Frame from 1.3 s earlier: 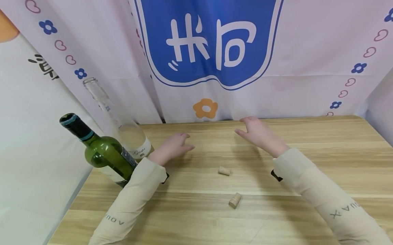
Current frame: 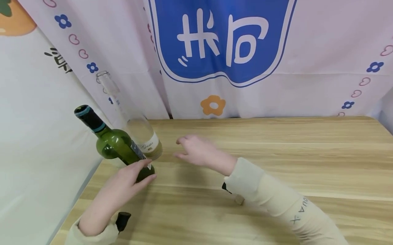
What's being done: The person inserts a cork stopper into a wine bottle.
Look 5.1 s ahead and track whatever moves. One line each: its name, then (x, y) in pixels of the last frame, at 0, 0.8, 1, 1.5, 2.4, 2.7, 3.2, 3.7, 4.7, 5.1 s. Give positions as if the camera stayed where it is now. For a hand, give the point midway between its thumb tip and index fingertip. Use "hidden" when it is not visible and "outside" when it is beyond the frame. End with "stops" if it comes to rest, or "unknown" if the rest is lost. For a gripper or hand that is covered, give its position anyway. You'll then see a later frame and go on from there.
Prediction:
green wine bottle: (120, 148) (120, 148) (120, 148) (118, 149) (144, 154) (158, 151) (193, 138) (237, 129) (278, 140) (277, 144)
left hand: (149, 167) (105, 156) (96, 150) (107, 142) (140, 150) (155, 147) (191, 137) (235, 126) (276, 137) (275, 141)
right hand: (171, 149) (141, 157) (138, 158) (133, 159) (149, 168) (161, 164) (188, 145) (229, 135) (264, 145) (263, 149)

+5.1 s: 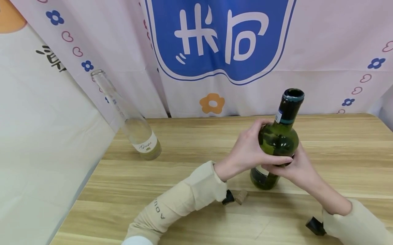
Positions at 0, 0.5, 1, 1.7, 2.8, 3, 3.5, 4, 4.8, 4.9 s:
cork stopper: (241, 197) (241, 197) (241, 197) (242, 200) (245, 197) (248, 193) (248, 164) (259, 137) (290, 80) (294, 79)
left hand: (276, 140) (272, 144) (241, 178) (236, 201) (239, 197) (240, 193) (243, 166) (252, 138) (284, 76) (288, 75)

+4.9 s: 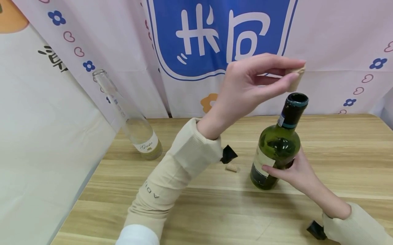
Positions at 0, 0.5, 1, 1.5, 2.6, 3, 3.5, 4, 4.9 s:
green wine bottle: (278, 147) (278, 147) (278, 147) (279, 147) (279, 147) (278, 147) (278, 147) (278, 147) (231, 148)
cork stopper: (296, 80) (305, 90) (303, 95) (303, 98) (298, 94) (298, 94) (298, 94) (298, 94) (234, 91)
left hand: (290, 75) (300, 85) (297, 96) (297, 97) (265, 119) (254, 146) (261, 167) (269, 166) (229, 173)

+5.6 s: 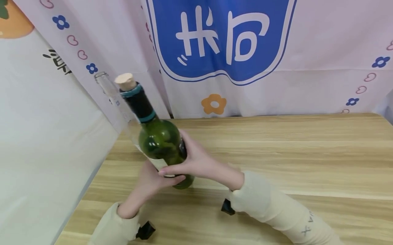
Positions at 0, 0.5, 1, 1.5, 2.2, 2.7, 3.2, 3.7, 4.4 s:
green wine bottle: (161, 142) (118, 140) (106, 145) (108, 152) stops
cork stopper: (126, 82) (65, 84) (55, 101) (64, 110) (62, 114) stops
left hand: (172, 164) (138, 159) (124, 159) (122, 165) (131, 191) (157, 166) (146, 125) (123, 107) (129, 106)
right hand: (158, 151) (130, 151) (123, 154) (121, 158) (137, 165) (159, 156) (164, 149) (157, 147) (155, 146)

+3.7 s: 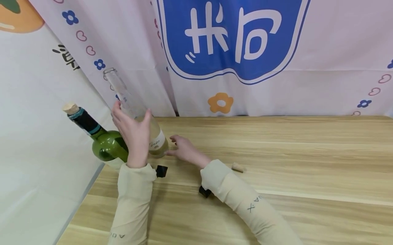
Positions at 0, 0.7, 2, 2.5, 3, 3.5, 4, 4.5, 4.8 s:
clear glass wine bottle: (140, 117) (144, 118) (212, 115) (254, 120) (275, 130) (277, 136) stops
left hand: (130, 104) (136, 103) (215, 104) (259, 114) (278, 124) (281, 129) (281, 132) (255, 145) (243, 158)
right hand: (162, 144) (161, 143) (206, 136) (237, 140) (256, 141) (261, 146) (260, 145) (257, 147) (257, 148)

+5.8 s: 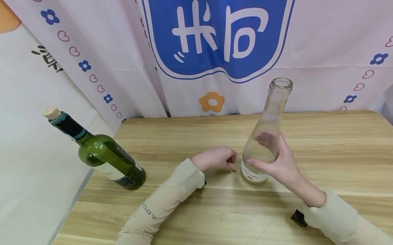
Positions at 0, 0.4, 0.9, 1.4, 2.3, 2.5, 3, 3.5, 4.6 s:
cork stopper: (231, 167) (229, 151) (231, 126) (240, 96) (276, 65) (281, 66) (284, 69) (284, 75) hidden
left hand: (226, 166) (226, 152) (228, 127) (235, 97) (272, 60) (279, 60) (280, 65) (280, 75) unknown

